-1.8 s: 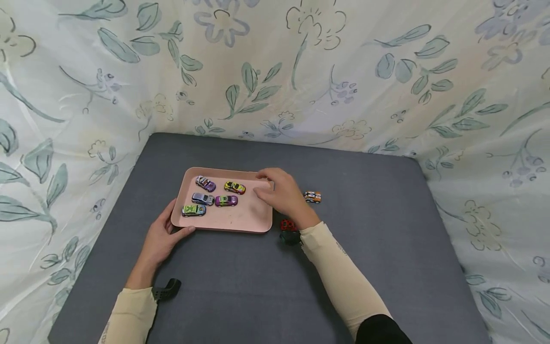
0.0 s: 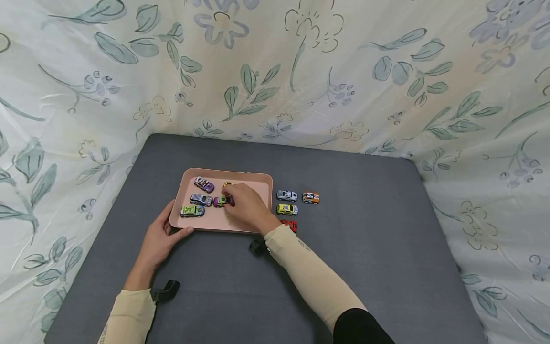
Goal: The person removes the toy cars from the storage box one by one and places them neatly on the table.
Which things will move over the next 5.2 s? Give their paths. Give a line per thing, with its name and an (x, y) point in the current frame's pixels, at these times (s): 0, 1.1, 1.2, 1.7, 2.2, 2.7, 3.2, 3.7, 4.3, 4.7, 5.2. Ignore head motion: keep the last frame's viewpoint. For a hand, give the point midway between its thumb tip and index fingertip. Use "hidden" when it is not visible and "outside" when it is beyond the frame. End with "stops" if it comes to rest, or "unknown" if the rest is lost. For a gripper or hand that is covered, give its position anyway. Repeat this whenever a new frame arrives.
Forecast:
purple toy car with green roof: (223, 202) (231, 199) (234, 199) (246, 195) (262, 190) (275, 192) (286, 195) (297, 197) (307, 202) (308, 206) (310, 209)
right hand: (225, 200) (234, 199) (237, 198) (250, 195) (266, 192) (280, 193) (291, 194) (301, 197) (311, 203) (313, 206) (316, 209)

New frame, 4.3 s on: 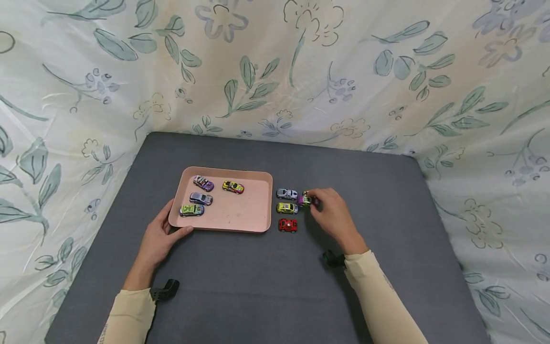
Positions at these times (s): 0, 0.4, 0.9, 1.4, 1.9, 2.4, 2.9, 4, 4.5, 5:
right hand: (311, 201) (314, 204) (316, 207) (317, 208) (317, 209) (315, 203) (293, 191) (247, 180) (236, 177) (230, 177)

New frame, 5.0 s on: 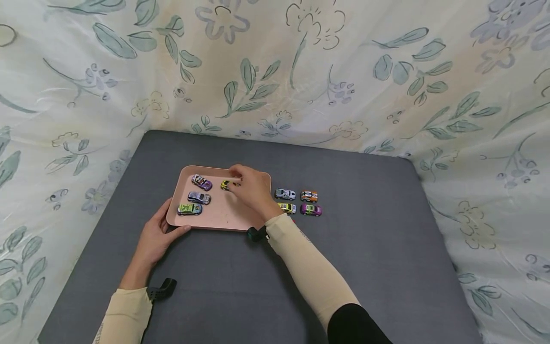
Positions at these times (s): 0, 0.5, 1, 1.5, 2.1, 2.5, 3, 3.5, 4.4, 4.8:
yellow and black toy car: (229, 185) (229, 184) (230, 186) (230, 185) (237, 185) (241, 186) (247, 188) (254, 191) (272, 197) (281, 201)
right hand: (229, 178) (229, 183) (231, 183) (232, 182) (238, 183) (243, 184) (249, 185) (255, 188) (273, 198) (283, 201)

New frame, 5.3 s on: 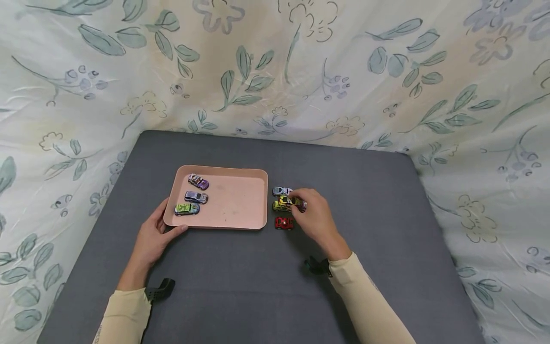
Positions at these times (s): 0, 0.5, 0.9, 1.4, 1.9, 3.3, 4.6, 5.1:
yellow and black toy car: (290, 202) (301, 211) (307, 216) (308, 222) stops
right hand: (292, 202) (304, 212) (310, 217) (312, 223) (313, 224) (232, 190) (188, 203) (185, 205)

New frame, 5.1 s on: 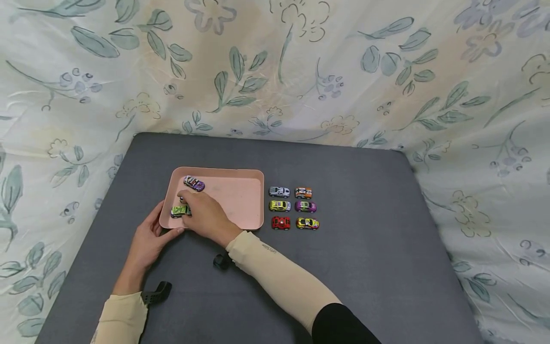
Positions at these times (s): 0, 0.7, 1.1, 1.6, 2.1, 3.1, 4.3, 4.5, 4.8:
lime green and silver toy car: (181, 210) (184, 211) (187, 209) (199, 204) (214, 201) (236, 195) (270, 191) (276, 190) (287, 188)
right hand: (181, 206) (186, 206) (188, 204) (202, 199) (217, 195) (238, 191) (272, 188) (278, 187) (289, 185)

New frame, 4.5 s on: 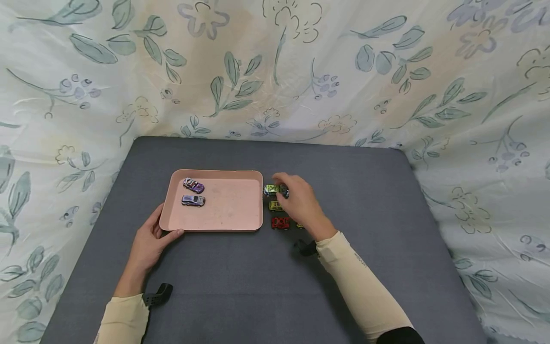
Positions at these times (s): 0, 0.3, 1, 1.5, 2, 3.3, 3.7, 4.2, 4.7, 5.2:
lime green and silver toy car: (274, 190) (285, 188) (305, 186) (319, 187) (326, 189) stops
right hand: (276, 187) (287, 185) (308, 184) (321, 184) (330, 185) (327, 186) (282, 186) (218, 192) (194, 199) (194, 199)

